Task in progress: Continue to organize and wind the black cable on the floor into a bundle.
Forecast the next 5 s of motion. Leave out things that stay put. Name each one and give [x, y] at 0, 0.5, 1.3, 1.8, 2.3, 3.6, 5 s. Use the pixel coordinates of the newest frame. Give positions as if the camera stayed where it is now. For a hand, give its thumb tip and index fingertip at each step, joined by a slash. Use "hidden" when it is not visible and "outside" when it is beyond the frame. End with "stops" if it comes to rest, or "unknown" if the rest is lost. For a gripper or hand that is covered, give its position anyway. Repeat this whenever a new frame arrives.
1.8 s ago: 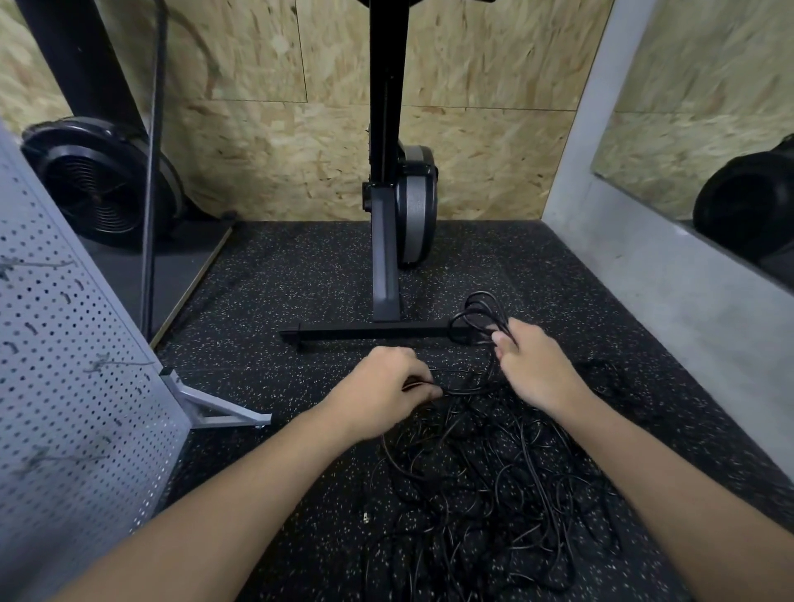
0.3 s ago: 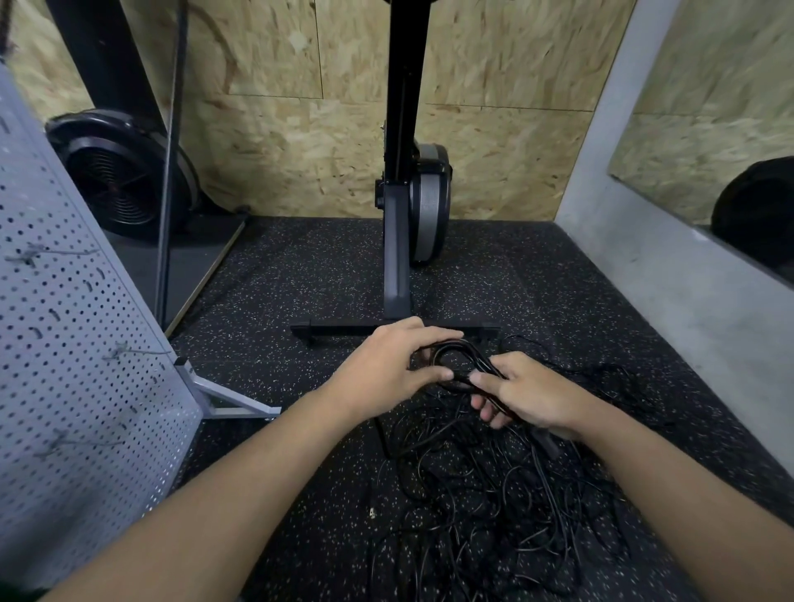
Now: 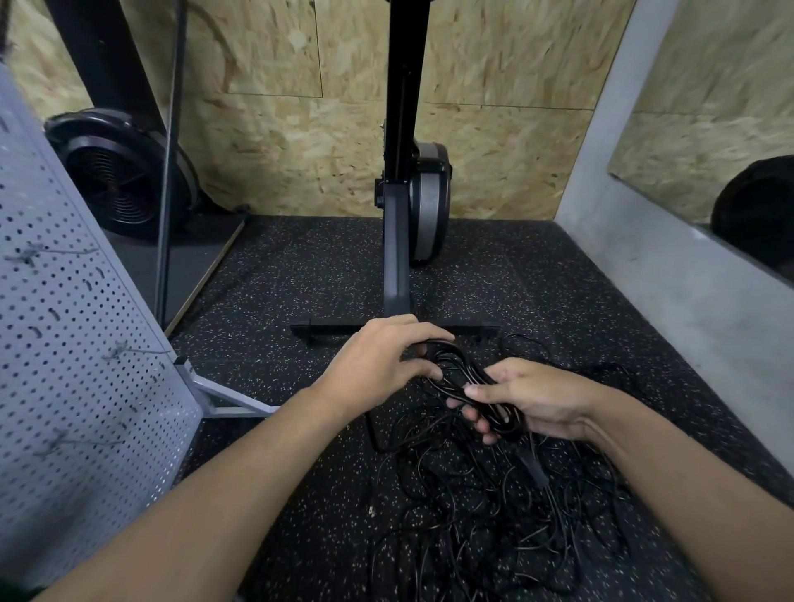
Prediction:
black power cable: [471, 382] [471, 351] [452, 349] [478, 325] [493, 326] [445, 371] [450, 354]
left hand: [441, 371]/[453, 336] [428, 334]/[421, 350] [415, 322]/[417, 327] [435, 408]/[460, 400] [464, 443]/[461, 440] [452, 365]/[436, 348] [423, 330]/[435, 319]
right hand: [460, 391]/[449, 409] [469, 365]/[463, 377] [447, 370]/[438, 376] [462, 334]/[447, 334] [475, 322]/[460, 320] [444, 382]/[446, 397] [445, 370]/[453, 386]

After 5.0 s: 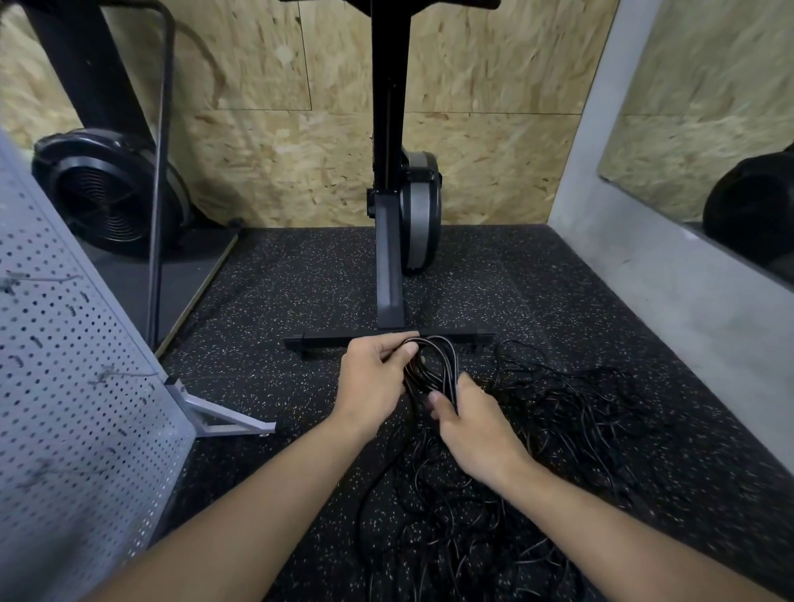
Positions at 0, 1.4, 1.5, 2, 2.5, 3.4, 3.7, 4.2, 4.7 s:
black power cable: [437, 370] [462, 379] [461, 388] [436, 410] [453, 393] [399, 397] [440, 372] [457, 368] [432, 422]
left hand: [409, 346]/[421, 335] [460, 398]/[433, 364] [454, 394]/[436, 353] [453, 413]/[413, 390] [421, 368]/[415, 371] [416, 367]/[410, 392] [432, 386]/[431, 420] [471, 410]/[461, 416] [459, 407]/[417, 384]
right hand: [432, 387]/[441, 403] [448, 363]/[455, 370] [437, 379]/[451, 393] [436, 429]/[448, 441] [449, 407]/[461, 423] [406, 421]/[405, 417] [444, 397]/[447, 399] [473, 381]/[472, 334] [434, 447]/[420, 420]

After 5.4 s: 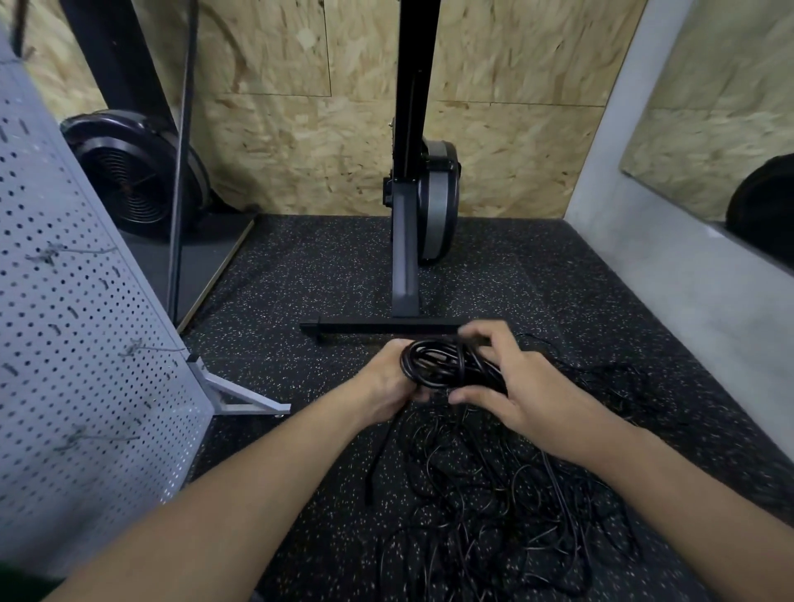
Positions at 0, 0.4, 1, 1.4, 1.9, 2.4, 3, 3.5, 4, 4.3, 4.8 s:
black power cable: [454, 365] [473, 342] [482, 374] [455, 409] [469, 331] [469, 370] [440, 406] [432, 367] [479, 329] [495, 326] [494, 332]
left hand: [435, 363]/[446, 375] [478, 369]/[484, 393] [479, 374]/[452, 367] [480, 382]/[440, 376] [449, 356]/[453, 389] [476, 410]/[461, 423] [463, 388]/[434, 371] [423, 351]/[425, 355] [450, 357]/[453, 329] [470, 364]/[458, 339] [473, 335]/[469, 336]
right hand: [453, 393]/[458, 335] [472, 356]/[485, 303] [482, 391]/[480, 377] [443, 443]/[435, 400] [475, 353]/[472, 333] [479, 393]/[480, 349] [454, 422]/[447, 384] [443, 394]/[435, 347] [480, 350]/[486, 292] [494, 339]/[494, 295] [488, 336]/[484, 333]

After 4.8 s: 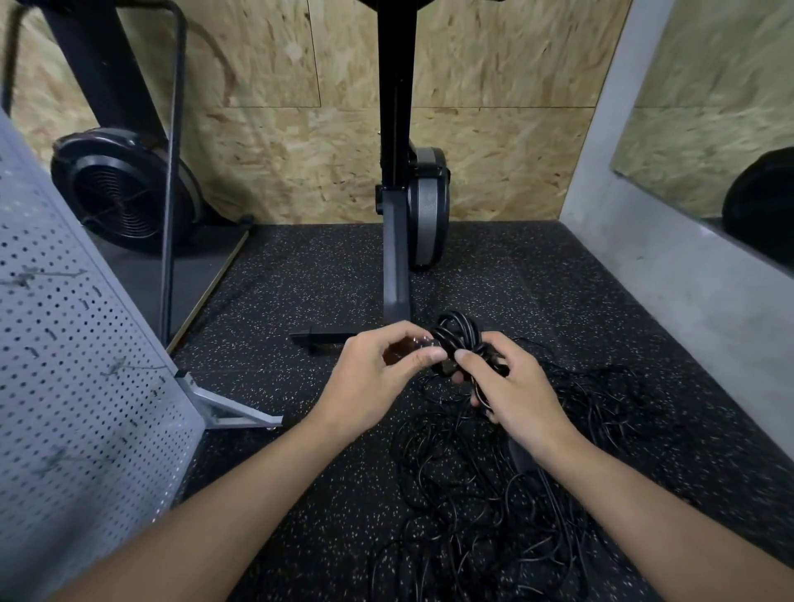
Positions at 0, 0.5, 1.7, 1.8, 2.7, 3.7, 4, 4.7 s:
black power cable: [464, 345] [459, 350] [456, 344] [450, 346] [444, 354] [429, 406] [431, 403] [352, 438]
left hand: [441, 349]/[438, 349] [436, 342]/[431, 349] [447, 346]/[427, 327] [445, 350]/[429, 329] [436, 369]/[439, 345] [399, 427]/[413, 391] [408, 421]/[393, 381] [336, 430]/[307, 429]
right hand: [460, 348]/[455, 345] [460, 347]/[445, 355] [460, 351]/[456, 340] [454, 358]/[448, 343] [442, 365]/[442, 327] [431, 448]/[425, 398] [440, 429]/[437, 398] [401, 475]/[401, 396]

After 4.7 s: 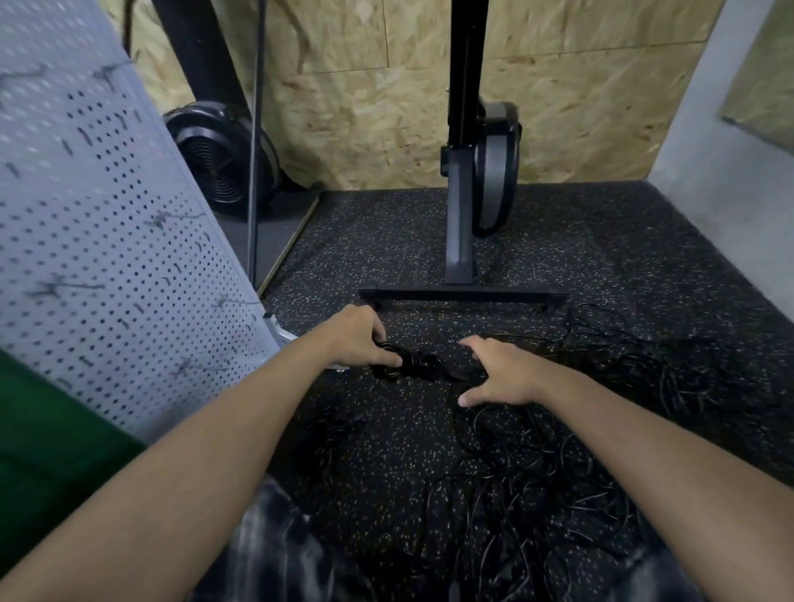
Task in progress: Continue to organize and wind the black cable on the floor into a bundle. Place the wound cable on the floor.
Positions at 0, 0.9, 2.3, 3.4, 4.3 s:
black power cable: [416, 365] [302, 413] [326, 442] stops
left hand: [401, 359]/[375, 358] [285, 411]/[272, 418] [429, 398]/[426, 388] [459, 591]/[464, 559] [471, 558]/[479, 551]
right hand: [458, 403]/[461, 337] [381, 413]/[376, 371] [490, 430]/[484, 386] [508, 565]/[508, 540] [504, 598]/[502, 550]

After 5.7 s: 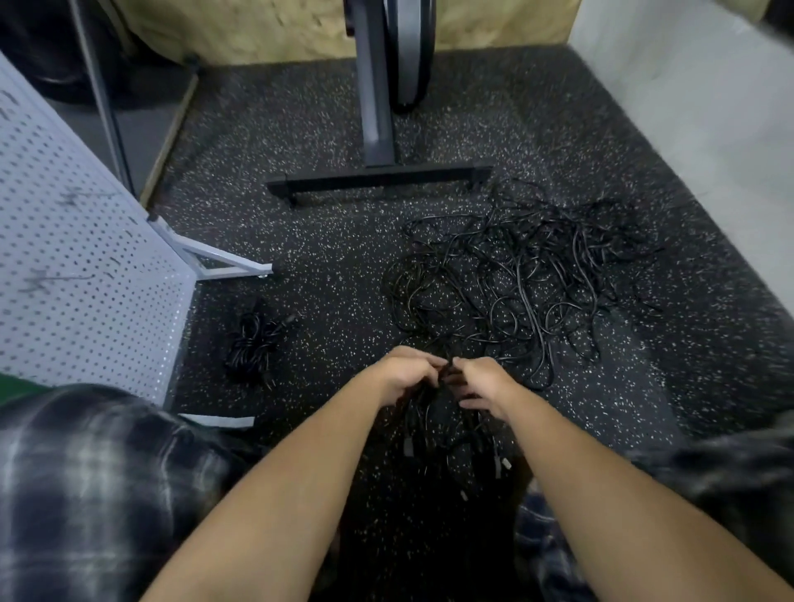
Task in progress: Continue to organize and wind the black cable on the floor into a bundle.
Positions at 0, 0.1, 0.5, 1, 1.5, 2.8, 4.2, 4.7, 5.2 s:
black power cable: [444, 379] [446, 380] [455, 415] [449, 416] [471, 367] [424, 114] [389, 32] [380, 84] [374, 92]
left hand: [433, 387]/[451, 368] [435, 389]/[453, 369] [424, 403]/[426, 390] [412, 418]/[413, 399] [456, 335]/[470, 357] [402, 86]/[363, 145] [331, 19]/[327, 69] [346, 81]/[363, 104] [345, 106]/[358, 141]
right hand: [455, 360]/[449, 372] [452, 360]/[449, 373] [499, 418]/[493, 419] [485, 449]/[492, 443] [480, 363]/[458, 361] [471, 114]/[462, 129] [485, 91]/[469, 100] [480, 124]/[465, 130] [472, 125]/[449, 148]

